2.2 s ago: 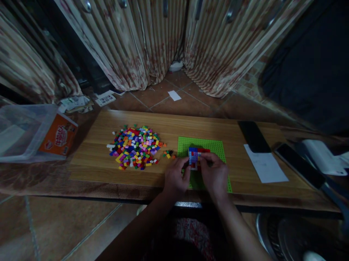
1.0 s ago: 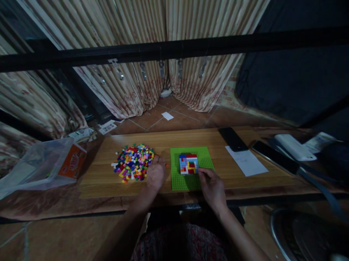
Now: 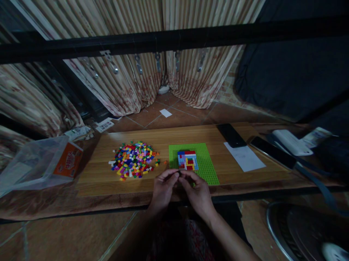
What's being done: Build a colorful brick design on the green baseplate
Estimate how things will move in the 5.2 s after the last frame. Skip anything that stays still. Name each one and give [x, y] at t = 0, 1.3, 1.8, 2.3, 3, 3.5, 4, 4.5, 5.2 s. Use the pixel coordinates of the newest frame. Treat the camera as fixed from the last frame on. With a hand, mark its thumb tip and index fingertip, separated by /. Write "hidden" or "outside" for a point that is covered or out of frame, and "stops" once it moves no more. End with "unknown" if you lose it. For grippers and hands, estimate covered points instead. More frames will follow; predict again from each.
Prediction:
small red brick: [179, 173] [185, 160] hidden hidden hidden hidden hidden hidden hidden
small yellow brick: [157, 165] [157, 165] [157, 165] [157, 165] [158, 166] [175, 165] [188, 159] stops
left hand: [178, 173]/[179, 171] [184, 161]/[178, 154] [183, 161]/[179, 154] [183, 162]/[178, 155] [146, 184]/[147, 178] [148, 182]/[149, 178] stops
right hand: [183, 178]/[180, 173] [188, 162]/[186, 162] [189, 160]/[188, 159] [188, 162]/[189, 161] [157, 167]/[155, 166] [175, 169]/[173, 167] [187, 158]/[188, 160] [191, 159]/[191, 158] [188, 158]/[192, 161]

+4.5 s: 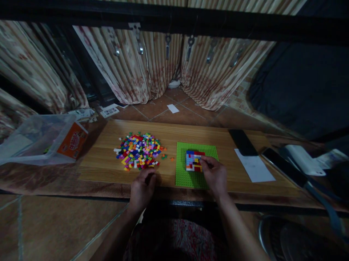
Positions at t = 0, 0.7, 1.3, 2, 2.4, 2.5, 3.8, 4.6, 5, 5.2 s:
left hand: [155, 176]/[156, 172] [155, 176]/[156, 173] [143, 183]/[146, 179] [123, 167]/[124, 161] [125, 166]/[126, 164] [125, 166]/[125, 164] [180, 185]/[179, 185] [181, 177]/[177, 180] stops
right hand: [202, 160]/[200, 159] [198, 159]/[200, 162] [182, 168]/[182, 168] [144, 173]/[142, 172] [147, 172]/[145, 169] [144, 174]/[142, 172] [181, 189]/[178, 191] [200, 164]/[197, 164] stops

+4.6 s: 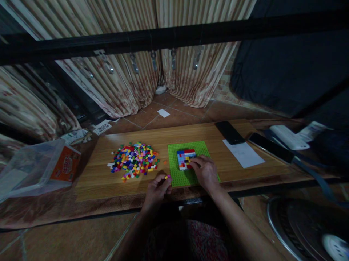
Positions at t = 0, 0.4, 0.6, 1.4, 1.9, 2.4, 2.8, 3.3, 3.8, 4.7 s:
small magenta brick: [169, 177] [169, 177] [169, 177] [169, 177] [178, 182] [187, 183] [195, 160] [190, 158] stops
long yellow brick: [166, 178] [167, 178] [166, 177] [165, 176] [175, 183] [183, 184] [169, 178] [166, 178] stops
left hand: [173, 178]/[171, 182] [173, 179]/[171, 182] [173, 179]/[171, 182] [172, 178]/[171, 180] [181, 188]/[176, 184] [188, 188]/[185, 185] [173, 179]/[170, 179] [169, 178]/[166, 177] [169, 178]/[166, 177] [165, 176]/[165, 174]
right hand: [191, 162]/[189, 163] [190, 161]/[190, 162] [191, 161]/[189, 162] [189, 158]/[190, 162] [180, 184]/[177, 182] [188, 184]/[185, 187] [196, 160]/[193, 160] [192, 158]/[190, 158] [191, 156]/[191, 157] [190, 156]/[191, 161]

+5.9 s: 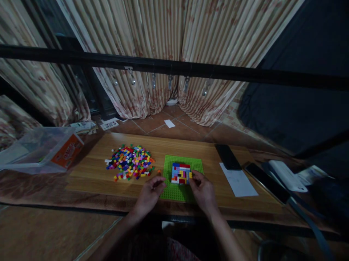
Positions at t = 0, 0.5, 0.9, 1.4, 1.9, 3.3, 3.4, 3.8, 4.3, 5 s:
red brick: hidden hidden hidden hidden hidden hidden hidden [155, 185] [162, 190] [168, 192]
left hand: [166, 184]/[166, 182] [165, 185]/[166, 181] [165, 186]/[166, 182] [165, 186]/[165, 182] [165, 187]/[166, 183] [133, 175]/[135, 174] [136, 176]/[138, 174] [151, 187]/[150, 183] [163, 194]/[162, 190] [168, 190]/[167, 192]
right hand: [191, 179]/[191, 172] [185, 176]/[186, 174] [185, 180]/[190, 173] [185, 179]/[188, 173] [187, 176]/[185, 173] [185, 187]/[184, 183] [178, 188]/[176, 184] [155, 191]/[156, 185] [164, 196]/[160, 194] [172, 192]/[169, 190]

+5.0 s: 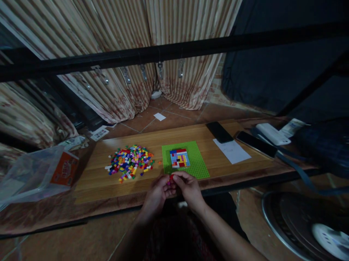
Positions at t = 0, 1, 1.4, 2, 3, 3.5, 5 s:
red brick: [171, 178] [192, 165] [188, 154] [187, 155] [186, 153] hidden hidden
left hand: [170, 176]/[171, 178] [173, 176]/[175, 179] [163, 173]/[164, 172] [163, 175]/[165, 174] [160, 172]/[161, 171] [161, 178]/[161, 175] [162, 180]/[162, 178]
right hand: [174, 177]/[172, 176] [193, 165]/[192, 166] [189, 155]/[187, 155] [188, 156]/[186, 155] [184, 154]/[187, 153] [177, 170]/[175, 169] [185, 164]/[183, 164]

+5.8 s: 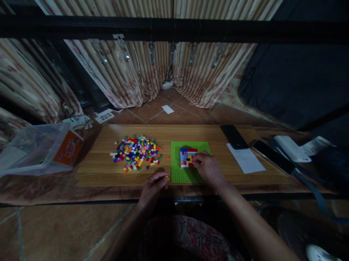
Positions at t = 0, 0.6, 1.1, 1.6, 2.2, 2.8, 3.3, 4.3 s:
yellow brick: [166, 177] [167, 177] [177, 168] [189, 160] [190, 159] [189, 158] hidden hidden
left hand: [169, 178]/[170, 175] [169, 178]/[169, 175] [179, 169]/[179, 168] [190, 161]/[191, 160] [187, 161]/[188, 156] [186, 162]/[187, 155] [144, 178]/[144, 171] [123, 177]/[125, 169]
right hand: [195, 161]/[192, 164] [195, 161]/[191, 163] [199, 164]/[193, 160] [205, 165]/[200, 162] [193, 155]/[197, 157] [191, 157]/[195, 159] [220, 160]/[219, 161] [218, 164]/[219, 164]

